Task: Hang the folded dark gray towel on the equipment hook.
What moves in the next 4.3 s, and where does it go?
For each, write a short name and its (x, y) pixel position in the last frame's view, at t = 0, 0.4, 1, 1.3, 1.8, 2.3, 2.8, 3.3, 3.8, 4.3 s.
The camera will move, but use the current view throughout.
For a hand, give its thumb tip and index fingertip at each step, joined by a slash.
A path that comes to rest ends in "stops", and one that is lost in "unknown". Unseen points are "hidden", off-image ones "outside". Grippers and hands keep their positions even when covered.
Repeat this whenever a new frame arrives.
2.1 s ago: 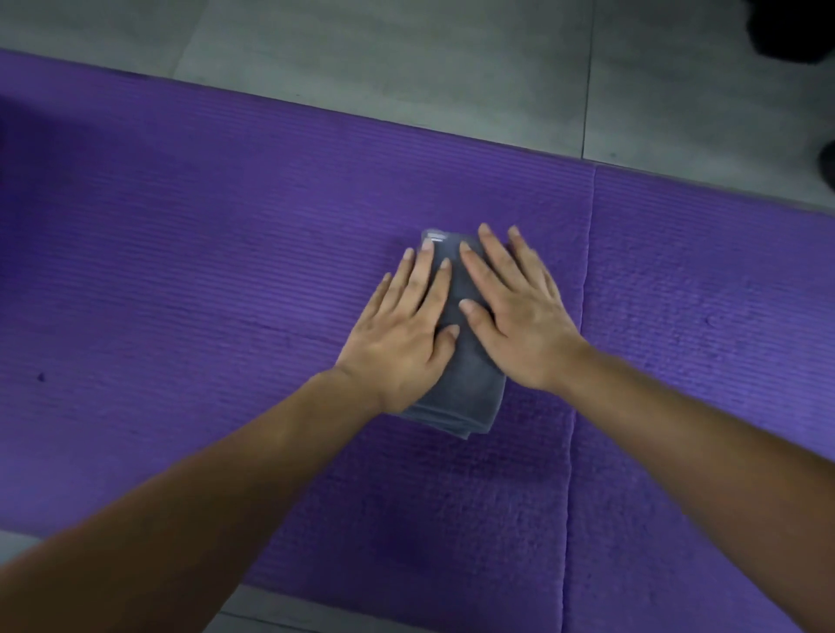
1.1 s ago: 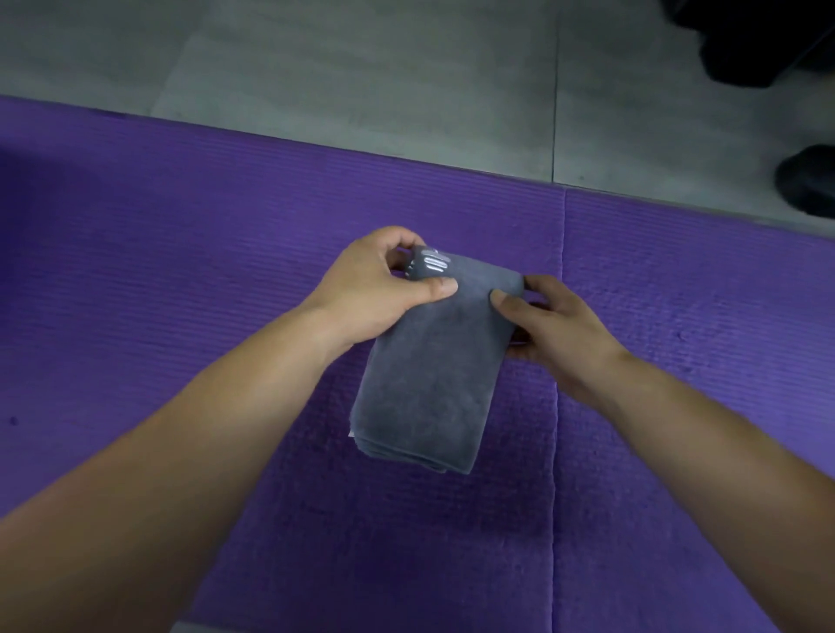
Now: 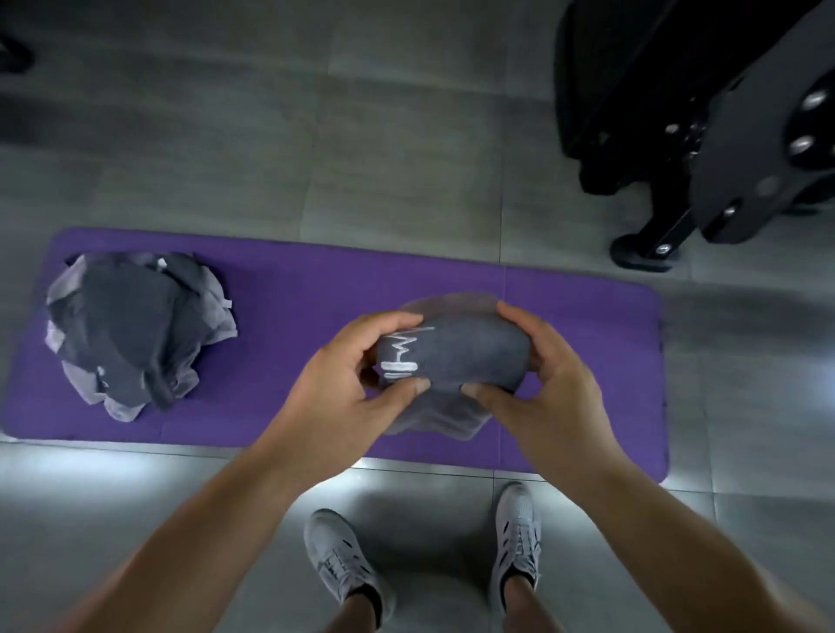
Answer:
dark gray towel with white logo: (454, 359) (290, 476) (418, 487) (802, 314) hidden outside outside outside outside outside
left hand: (420, 382)/(421, 319) (249, 442)/(253, 314) (298, 510)/(308, 107) (167, 104)/(166, 48) outside outside outside outside outside outside
right hand: (467, 390)/(498, 308) (397, 494)/(463, 289) (499, 563)/(567, 287) unknown

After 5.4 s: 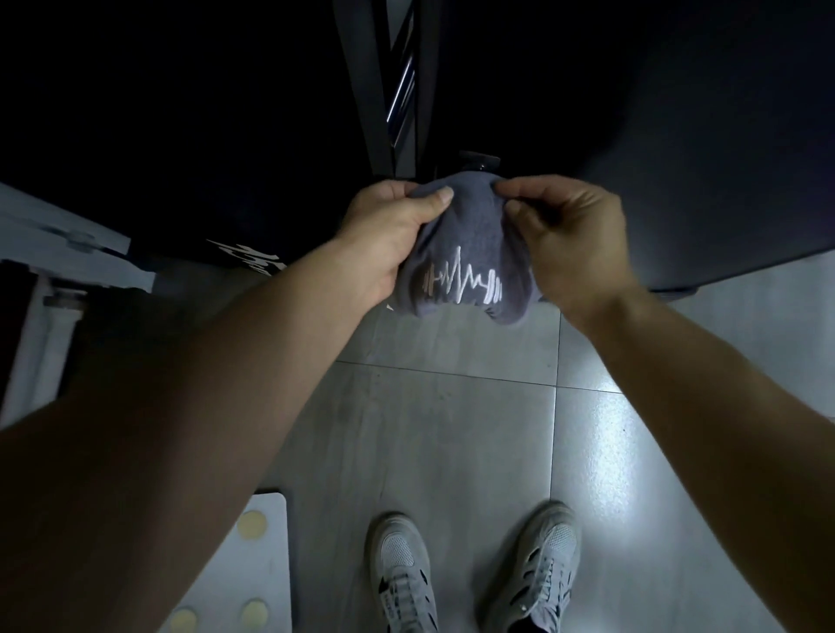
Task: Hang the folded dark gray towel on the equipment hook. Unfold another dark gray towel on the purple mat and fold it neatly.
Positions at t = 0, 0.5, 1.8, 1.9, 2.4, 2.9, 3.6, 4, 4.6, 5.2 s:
dark gray towel with white logo: (465, 245) (460, 248) (478, 252) (480, 258) (480, 258) hidden hidden hidden hidden hidden
left hand: (449, 196)/(441, 199) (447, 198)/(416, 188) (475, 248)/(434, 208) (475, 251)/(449, 200) outside unknown
right hand: (516, 211)/(499, 193) (497, 237)/(482, 213) (543, 304)/(533, 266) (567, 347)/(569, 304) outside unknown

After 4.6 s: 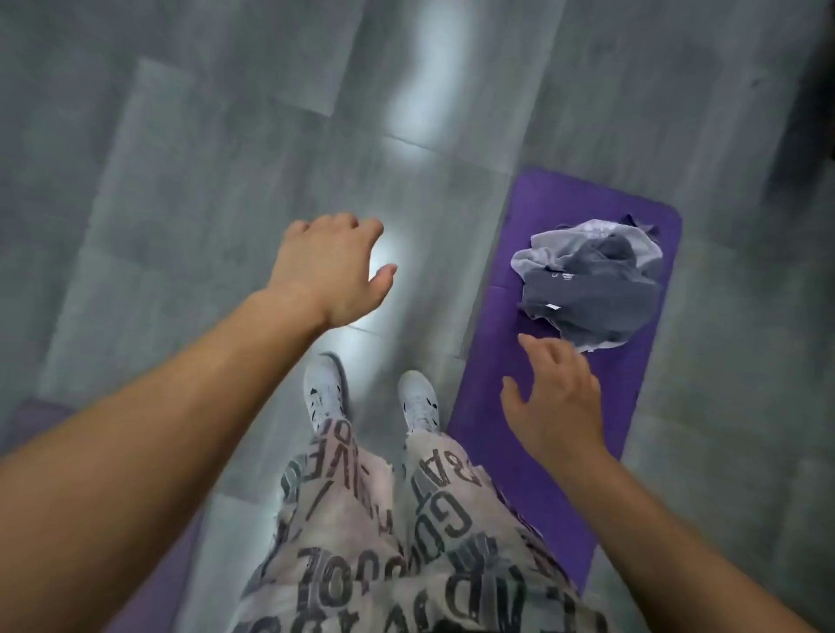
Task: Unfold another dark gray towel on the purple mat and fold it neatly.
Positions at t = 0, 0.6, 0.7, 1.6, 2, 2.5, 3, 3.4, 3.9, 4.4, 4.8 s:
dark gray towel with white logo: (594, 294) (594, 294) (594, 294) (598, 292) (629, 302) (641, 436) (559, 588) (506, 543) (483, 524) (490, 527) (498, 510)
left hand: (390, 265)/(370, 234) (582, 244)/(583, 225) (593, 259)/(595, 242) (610, 281)/(619, 272) (654, 289)/(643, 279) (683, 436)/(674, 424) (579, 603)/(573, 590) (501, 555)/(502, 536) (496, 505)/(493, 497) (533, 516)/(528, 511) (547, 498)/(541, 498)
right hand: (509, 384)/(526, 343) (509, 378)/(542, 370) (521, 368)/(554, 363) (601, 292)/(623, 301) (635, 304)/(645, 312) (657, 450)/(672, 462) (557, 618)/(570, 624) (493, 566)/(496, 563) (518, 520)/(512, 519) (518, 525)/(523, 525) (527, 513)/(547, 508)

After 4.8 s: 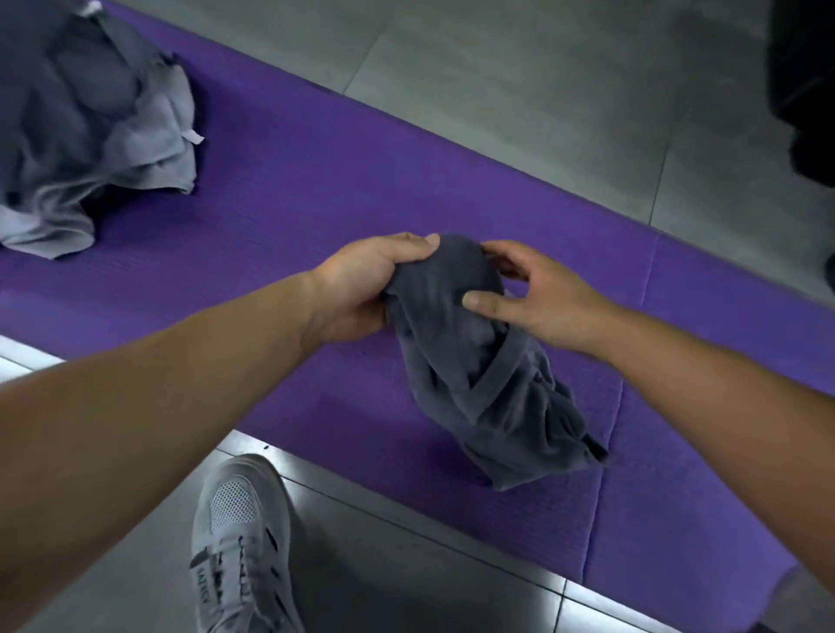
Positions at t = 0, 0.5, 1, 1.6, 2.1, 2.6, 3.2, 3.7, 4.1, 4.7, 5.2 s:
dark gray towel with white logo: (485, 368) (465, 361) (463, 370) (468, 377) (466, 372) (472, 360) (451, 338) (430, 341) (419, 355) (384, 303) (333, 287)
left hand: (435, 241)/(446, 260) (383, 226)/(390, 243) (367, 282)/(344, 252) (432, 315)/(433, 302) (434, 290)/(418, 305) (457, 252)/(457, 266) (364, 156)/(367, 150) (281, 171)/(284, 165) (187, 226)/(191, 222) (108, 290)/(111, 292) (74, 284)/(78, 286)
right hand: (465, 297)/(471, 250) (475, 318)/(490, 310) (480, 350)/(475, 317) (469, 266)/(467, 264) (477, 283)/(475, 270) (502, 282)/(491, 258) (474, 277)/(474, 294) (470, 312)/(469, 323) (449, 354)/(449, 329) (448, 138)/(443, 150) (302, 85)/(316, 91)

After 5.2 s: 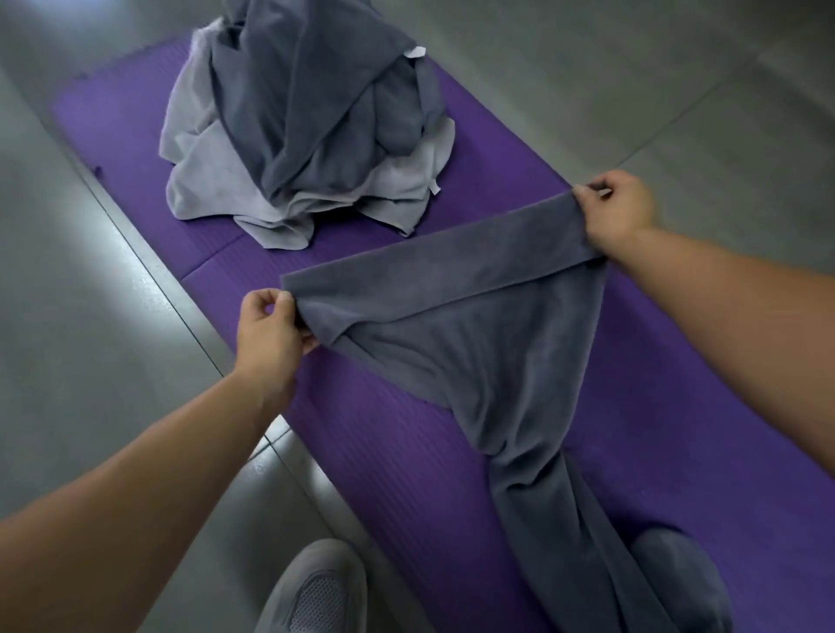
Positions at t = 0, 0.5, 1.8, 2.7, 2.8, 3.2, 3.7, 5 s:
dark gray towel with white logo: (515, 405) (510, 408) (531, 435) (547, 445) (554, 450) (557, 448) (581, 436) (729, 546)
left hand: (285, 292)/(288, 297) (322, 323)/(331, 334) (549, 431)/(556, 419) (545, 448)/(572, 400) (551, 439)/(569, 389) (578, 442)/(552, 409) (629, 417)/(618, 402) (810, 484)/(801, 488)
right hand: (574, 187)/(578, 194) (561, 271)/(565, 289) (565, 474)/(571, 459) (627, 493)/(624, 489) (651, 493)/(644, 488) (646, 495)/(647, 482) (617, 452)/(611, 439) outside

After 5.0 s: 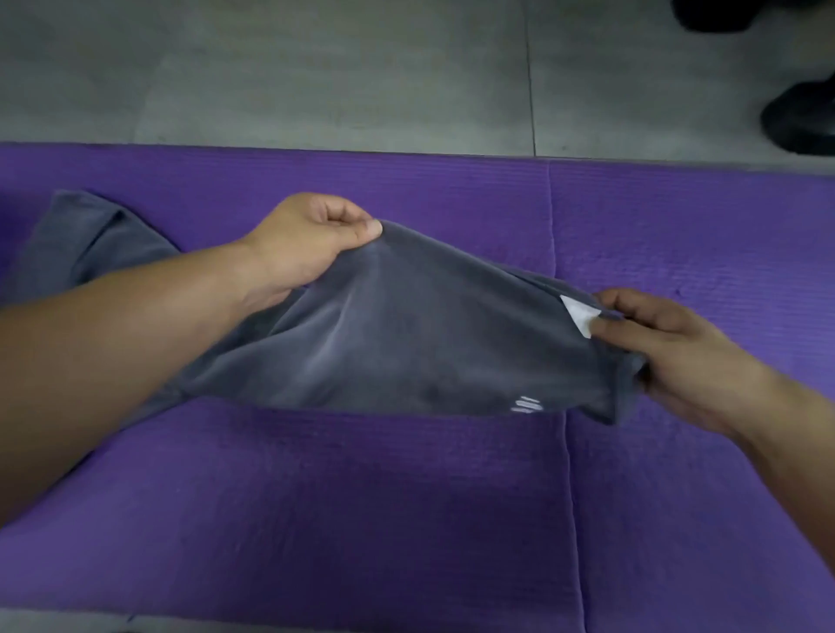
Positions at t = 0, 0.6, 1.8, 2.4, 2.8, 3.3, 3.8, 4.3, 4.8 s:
dark gray towel with white logo: (359, 333) (401, 304) (405, 332) (435, 337) (456, 348) (387, 317) (427, 328) (387, 328) (381, 371)
left hand: (379, 227)/(380, 235) (415, 190)/(418, 180) (521, 363)/(494, 310) (548, 360)/(532, 310) (475, 310)/(438, 264) (495, 288)/(468, 237) (385, 401)/(380, 400) (315, 469)/(314, 440) (295, 527)/(300, 494)
right hand: (585, 329)/(575, 328) (676, 182)/(645, 210) (728, 384)/(740, 424) (790, 408)/(791, 406) (641, 254)/(674, 230) (713, 195)/(719, 208) (487, 444)/(492, 446) (470, 439)/(477, 442) (465, 539)/(467, 514)

